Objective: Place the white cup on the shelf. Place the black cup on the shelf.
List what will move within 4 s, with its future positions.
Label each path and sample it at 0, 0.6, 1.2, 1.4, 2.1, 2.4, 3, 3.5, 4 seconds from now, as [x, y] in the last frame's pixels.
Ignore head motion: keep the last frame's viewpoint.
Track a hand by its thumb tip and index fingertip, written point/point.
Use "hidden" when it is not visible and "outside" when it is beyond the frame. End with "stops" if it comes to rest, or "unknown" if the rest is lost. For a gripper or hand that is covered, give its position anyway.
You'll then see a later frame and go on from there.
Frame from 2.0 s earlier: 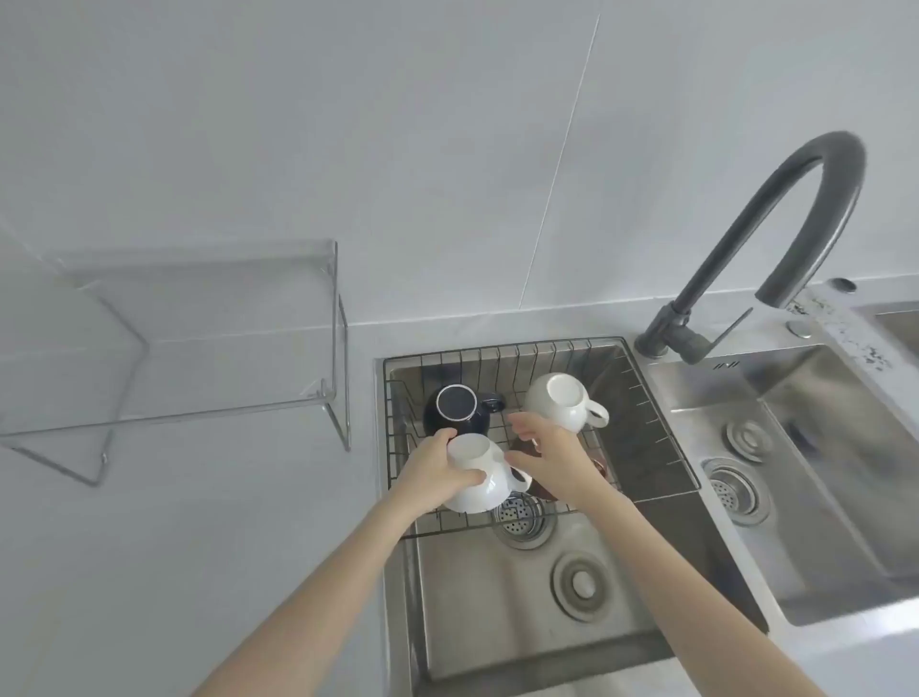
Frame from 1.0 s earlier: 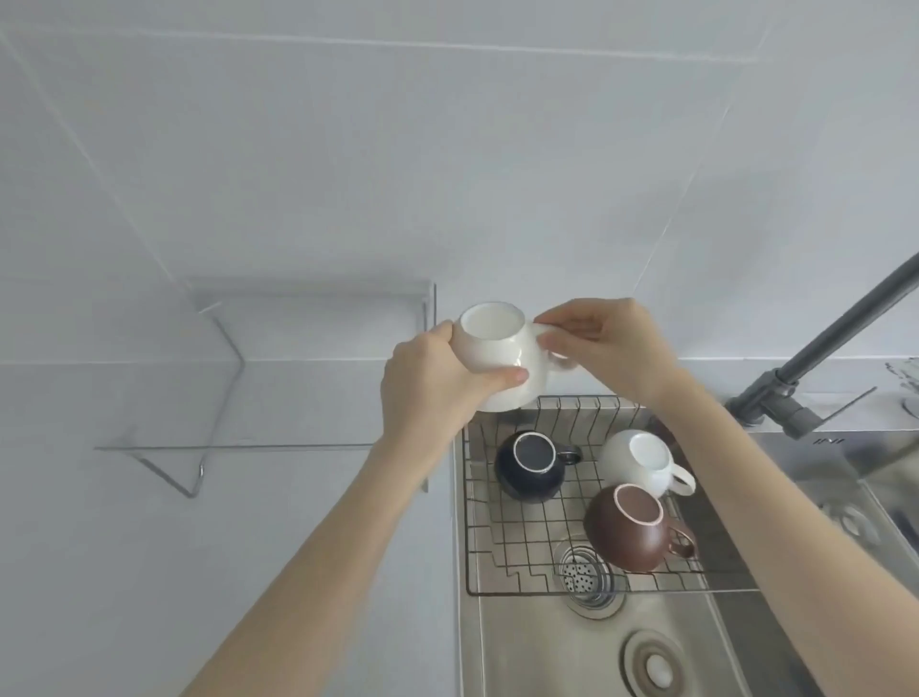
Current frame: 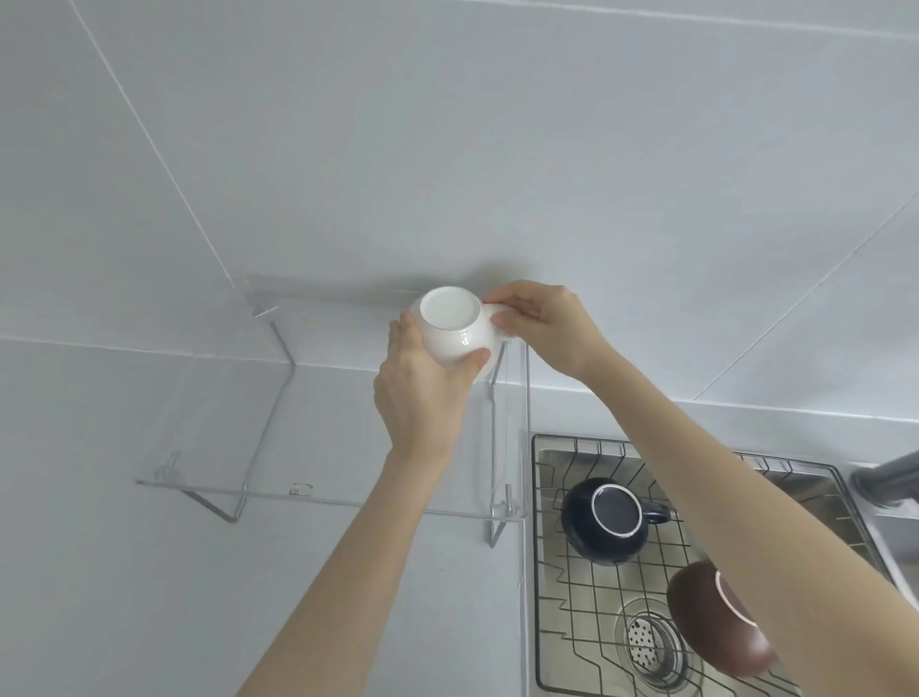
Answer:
black cup: [606, 520] [606, 520] [616, 519] [622, 518] [505, 446] [424, 437] [440, 440] stops
left hand: [484, 347]/[413, 313] [684, 474]/[656, 413] [642, 549]/[608, 493] [646, 550]/[613, 493] [513, 500]/[514, 395] [403, 469]/[416, 394] [437, 480]/[427, 377] [754, 627]/[692, 510] [767, 674]/[704, 566]
right hand: [501, 320]/[483, 308] [668, 403]/[647, 386] [659, 520]/[647, 509] [668, 521]/[654, 511] [581, 457]/[574, 451] [488, 454]/[488, 460] [494, 471]/[489, 448] [779, 533]/[769, 522] [791, 652]/[772, 618]

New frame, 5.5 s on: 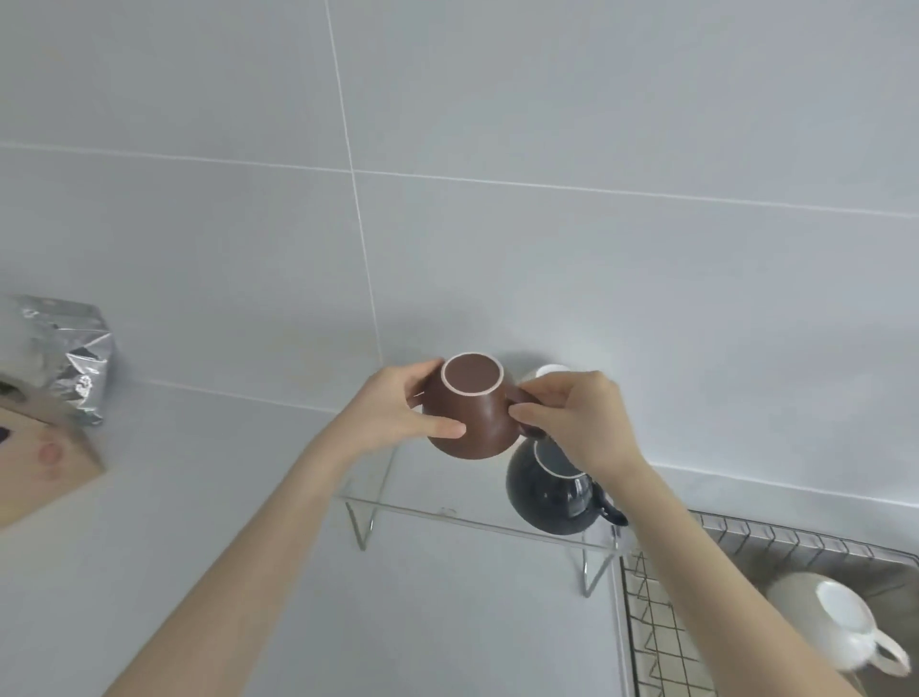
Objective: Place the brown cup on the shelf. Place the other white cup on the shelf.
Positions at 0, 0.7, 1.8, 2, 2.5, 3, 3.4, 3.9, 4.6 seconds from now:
brown cup: [472, 407] [428, 388] [422, 384] stops
white cup: [826, 619] [826, 619] [826, 619] [826, 619] [830, 620] [864, 568] [775, 467] [453, 435] [395, 455]
left hand: [463, 441]/[474, 377] [430, 404]/[412, 347] [821, 575]/[814, 525] [862, 634]/[837, 580] [857, 658]/[802, 576] [893, 606]/[836, 523] [807, 508]/[743, 409] [460, 472]/[459, 399] [390, 484]/[382, 415]
right hand: [518, 414]/[512, 414] [450, 396]/[449, 389] [855, 529]/[843, 509] outside [894, 652]/[881, 633] outside/[916, 578] [846, 487]/[835, 474] [500, 440]/[494, 437] [423, 459]/[425, 456]

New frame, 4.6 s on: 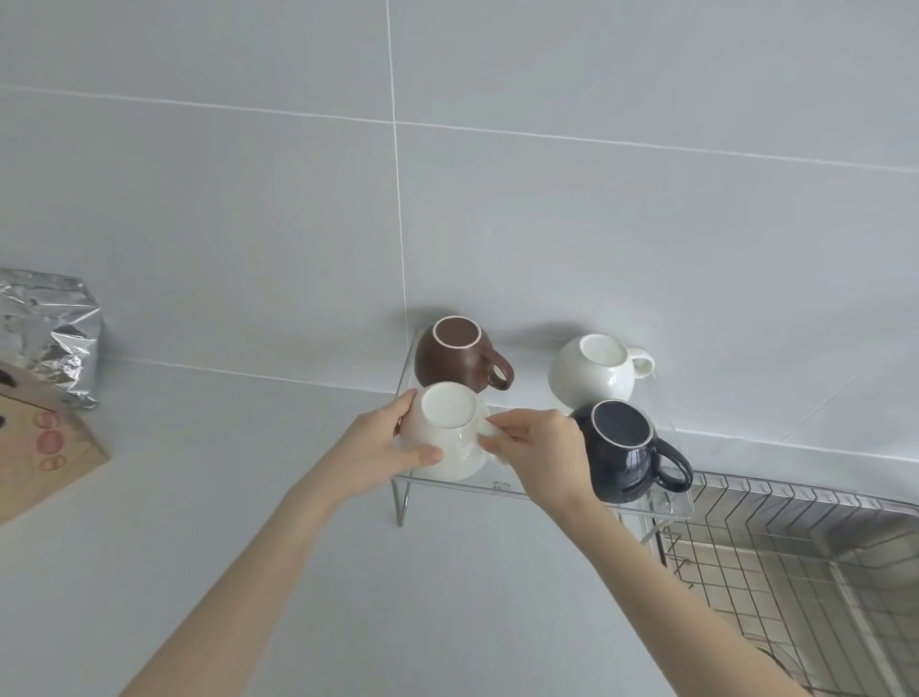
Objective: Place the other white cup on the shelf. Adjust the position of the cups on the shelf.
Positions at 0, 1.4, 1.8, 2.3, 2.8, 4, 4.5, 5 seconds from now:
left hand: [452, 459]/[424, 389] [396, 374]/[422, 379] [419, 321]/[432, 328] [416, 331]/[433, 338] [539, 320]/[551, 332] [562, 352]/[574, 358] [571, 397]/[583, 397] [561, 420]/[567, 415]
right hand: [480, 432]/[479, 429] [546, 406]/[522, 395] [529, 368]/[504, 355] [532, 344]/[505, 342] [687, 297]/[651, 306] [727, 370]/[680, 366] unknown

